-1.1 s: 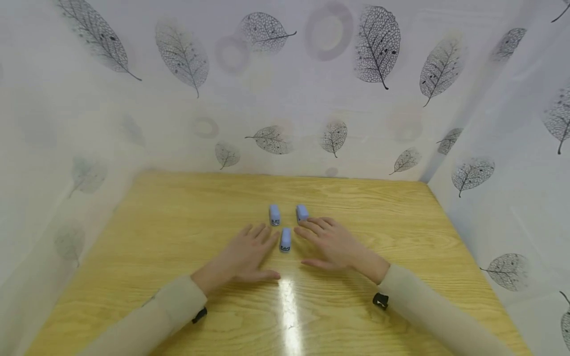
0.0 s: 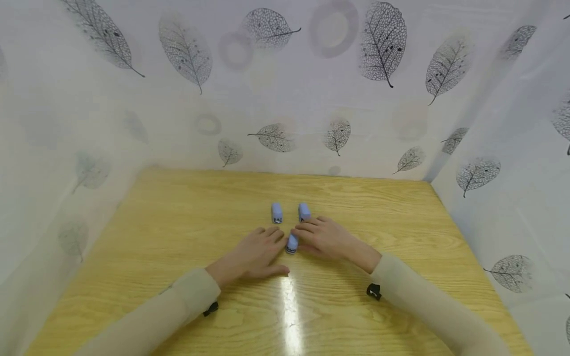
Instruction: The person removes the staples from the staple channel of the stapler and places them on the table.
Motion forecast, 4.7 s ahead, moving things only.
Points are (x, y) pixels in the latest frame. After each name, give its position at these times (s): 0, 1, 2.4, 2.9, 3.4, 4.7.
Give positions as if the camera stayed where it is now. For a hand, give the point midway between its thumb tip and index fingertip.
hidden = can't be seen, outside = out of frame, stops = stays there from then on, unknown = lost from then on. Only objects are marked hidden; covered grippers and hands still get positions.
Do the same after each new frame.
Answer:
small blue stapler: (292, 243) (315, 250) (355, 242) (358, 236) stops
left hand: (290, 254) (308, 254) (346, 243) (351, 238) stops
right hand: (295, 241) (323, 252) (363, 244) (364, 237) (359, 237) (357, 237)

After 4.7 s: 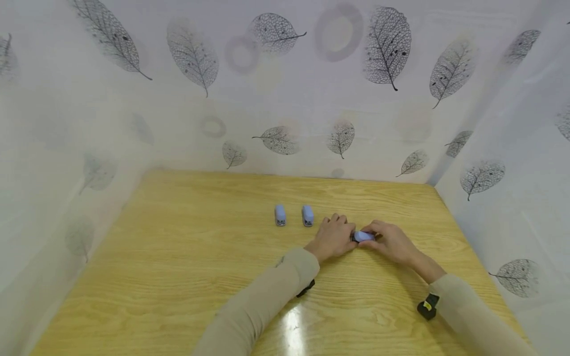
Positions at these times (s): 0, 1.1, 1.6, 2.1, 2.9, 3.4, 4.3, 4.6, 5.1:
right hand: (361, 240) (368, 237) (377, 237) (383, 239) (387, 236) (391, 229) (368, 241) stops

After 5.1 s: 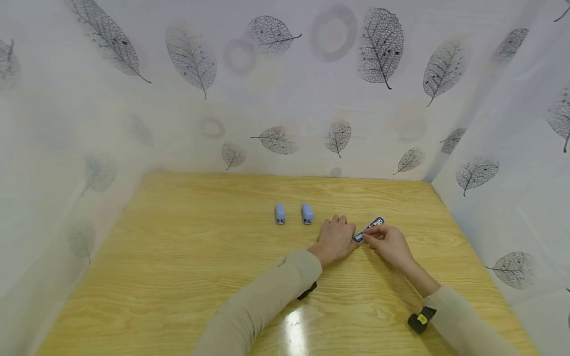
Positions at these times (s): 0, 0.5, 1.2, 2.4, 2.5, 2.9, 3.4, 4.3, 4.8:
silver strip of staples: (360, 236) (359, 236) (359, 236) (373, 253) (373, 254) stops
left hand: (356, 241) (356, 241) (355, 242) (354, 244) (354, 245) (354, 245) (353, 243) (313, 233) (306, 225)
right hand: (364, 236) (363, 237) (362, 237) (377, 252) (377, 253) (376, 256) (375, 250) (337, 225) (316, 213)

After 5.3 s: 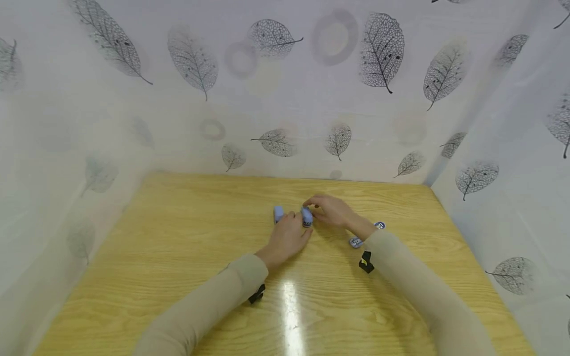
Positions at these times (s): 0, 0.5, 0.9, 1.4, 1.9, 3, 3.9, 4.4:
small blue stapler: (307, 217) (308, 220) (310, 227) (312, 232) (312, 234) (314, 234) (321, 232) (323, 231)
left hand: (307, 224) (308, 228) (308, 235) (305, 238) (304, 238) (306, 241) stops
right hand: (307, 210) (309, 215) (314, 222) (320, 233) (318, 235) (311, 237) (330, 229) (333, 226)

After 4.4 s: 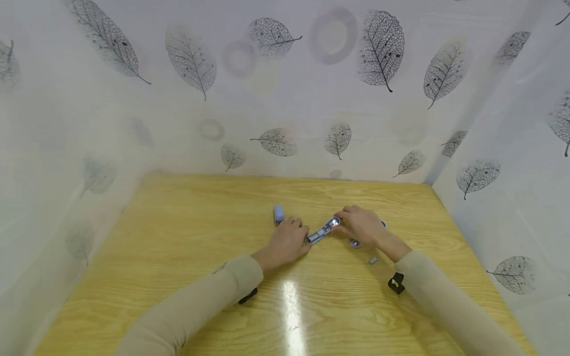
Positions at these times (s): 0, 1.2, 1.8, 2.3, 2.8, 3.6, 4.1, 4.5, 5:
silver strip of staples: (314, 237) (314, 237) (316, 234) (317, 233) (329, 229) (321, 260) stops
left hand: (307, 243) (310, 239) (310, 239) (310, 239) (310, 240) (309, 240) (308, 241) (289, 240) (270, 226)
right hand: (333, 226) (323, 231) (317, 233) (316, 233) (329, 231) (323, 258) (325, 254) (312, 235) (292, 220)

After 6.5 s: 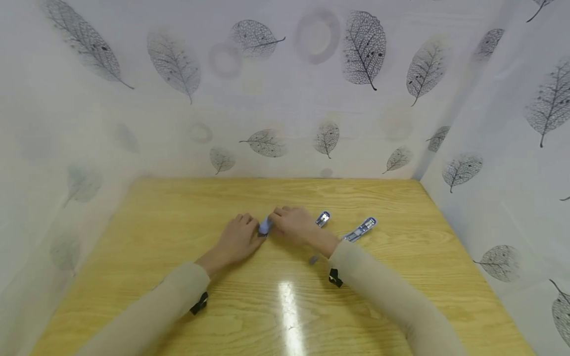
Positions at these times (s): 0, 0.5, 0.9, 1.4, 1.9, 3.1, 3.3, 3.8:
small blue stapler: (265, 226) (258, 236) (254, 241) stops
left hand: (261, 234) (253, 243) (249, 248) stops
right hand: (270, 227) (263, 236) (259, 242) (255, 244) stops

